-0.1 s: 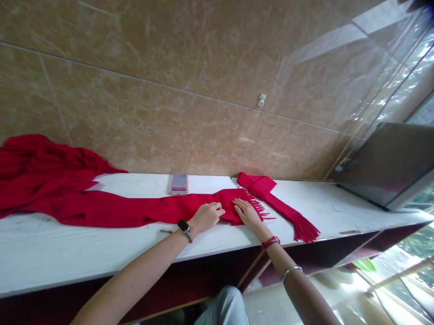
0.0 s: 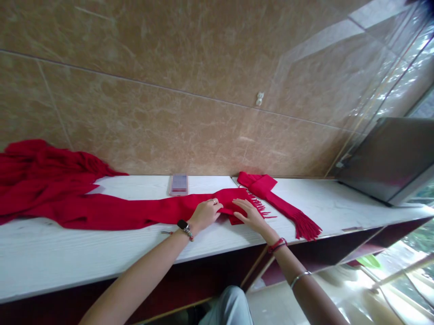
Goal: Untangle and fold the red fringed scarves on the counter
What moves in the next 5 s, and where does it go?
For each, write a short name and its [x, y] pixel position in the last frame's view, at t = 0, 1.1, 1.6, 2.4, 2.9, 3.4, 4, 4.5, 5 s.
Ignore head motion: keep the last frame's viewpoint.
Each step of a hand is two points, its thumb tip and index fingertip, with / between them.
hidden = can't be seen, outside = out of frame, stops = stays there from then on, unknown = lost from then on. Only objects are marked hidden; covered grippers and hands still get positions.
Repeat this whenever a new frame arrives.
long red fringed scarf: [166, 210] [169, 199] [170, 200] [172, 203] [165, 206] [172, 207] [168, 212] stops
left hand: [219, 212]/[222, 211] [195, 210]/[209, 210] [188, 221]/[207, 215] [223, 200]/[221, 191] [215, 209]/[204, 198] [168, 214]/[167, 197] [111, 219]/[125, 202] [119, 211]/[132, 200] [118, 200]/[126, 190]
right hand: [234, 213]/[230, 202] [250, 217]/[238, 209] [252, 219]/[240, 211] [233, 199]/[231, 189] [231, 207]/[226, 198] [231, 202]/[228, 196] [202, 208]/[200, 201] stops

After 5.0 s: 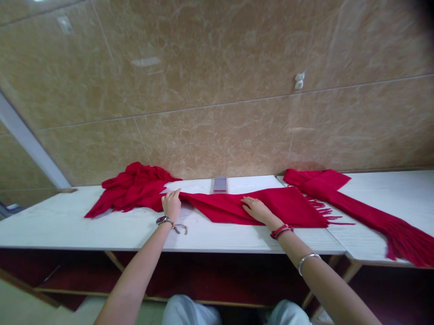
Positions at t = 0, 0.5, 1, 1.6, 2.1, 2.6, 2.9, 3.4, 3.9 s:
left hand: [177, 196]/[181, 189] [217, 223]/[221, 214] [210, 204]/[208, 201] [185, 195]/[187, 193] [200, 205]/[203, 198] [178, 188]/[182, 183] [147, 191]/[153, 184] [190, 199]/[195, 195] [209, 210]/[215, 210]

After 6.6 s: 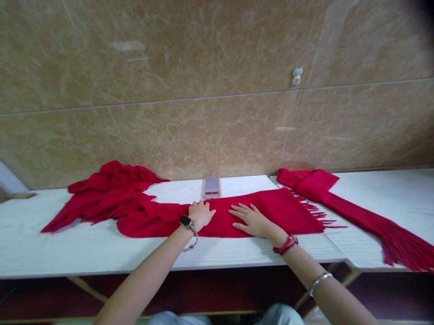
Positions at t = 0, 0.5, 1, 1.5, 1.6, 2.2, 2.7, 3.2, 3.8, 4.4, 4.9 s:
long red fringed scarf: [213, 218] [210, 219] [210, 216] [210, 217] [211, 218] [205, 212] [206, 212] [205, 210] [204, 213] stops
left hand: [215, 210]/[207, 207] [208, 206]/[212, 205] [217, 220]/[207, 204] [222, 228]/[217, 209] [222, 226]/[217, 209] [219, 234]/[221, 225] [215, 230]/[222, 224] [213, 225]/[223, 219] [215, 218]/[223, 214] stops

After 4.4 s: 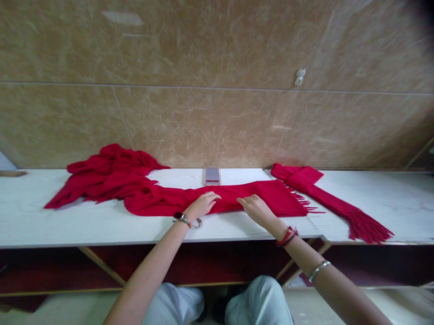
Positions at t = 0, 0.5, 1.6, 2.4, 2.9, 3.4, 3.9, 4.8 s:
left hand: [216, 201]/[222, 200] [213, 203]/[220, 199] [191, 212]/[198, 212] [222, 218]/[227, 208] [221, 218]/[222, 204] stops
right hand: [243, 204]/[237, 203] [245, 205]/[241, 206] [252, 210]/[245, 206] [251, 218]/[247, 221] [232, 215]/[228, 203] [231, 215]/[224, 205] [234, 217]/[230, 206] [230, 214]/[226, 205]

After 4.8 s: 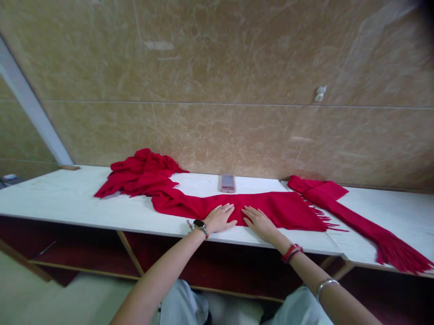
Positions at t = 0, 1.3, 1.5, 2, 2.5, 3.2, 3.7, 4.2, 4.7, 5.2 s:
long red fringed scarf: [218, 205] [224, 203] [224, 201] [225, 201] stops
left hand: [238, 222]/[236, 208] [236, 222]/[239, 213] [227, 218]/[238, 216] [232, 211]/[236, 211] [235, 214]/[237, 213] [235, 215]/[237, 217] [235, 219]/[237, 220] [241, 215]/[243, 216] [242, 217]/[242, 205] [256, 222]/[257, 208]
right hand: [245, 218]/[242, 210] [247, 213]/[241, 208] [245, 213]/[240, 211] [250, 215]/[244, 213] [253, 212]/[252, 218] [258, 212]/[260, 219] [258, 221]/[256, 224] [260, 214]/[252, 212] [262, 221]/[256, 208] [273, 223]/[265, 211]

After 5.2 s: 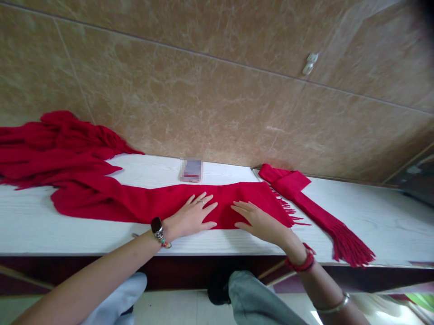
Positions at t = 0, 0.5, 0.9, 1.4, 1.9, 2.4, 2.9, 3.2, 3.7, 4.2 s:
left hand: [216, 225]/[219, 205] [227, 227]/[230, 218] [227, 222]/[229, 225] [225, 222]/[232, 228] [229, 223]/[236, 225] [219, 221]/[211, 197] [220, 222]/[208, 197] unknown
right hand: [236, 225]/[229, 209] [246, 217]/[247, 224] [252, 219]/[250, 225] [250, 225]/[249, 228] [250, 223]/[245, 225] [215, 210]/[214, 196] [239, 198]/[240, 185] [233, 200]/[230, 190] [244, 200]/[241, 186] [276, 208]/[271, 194]

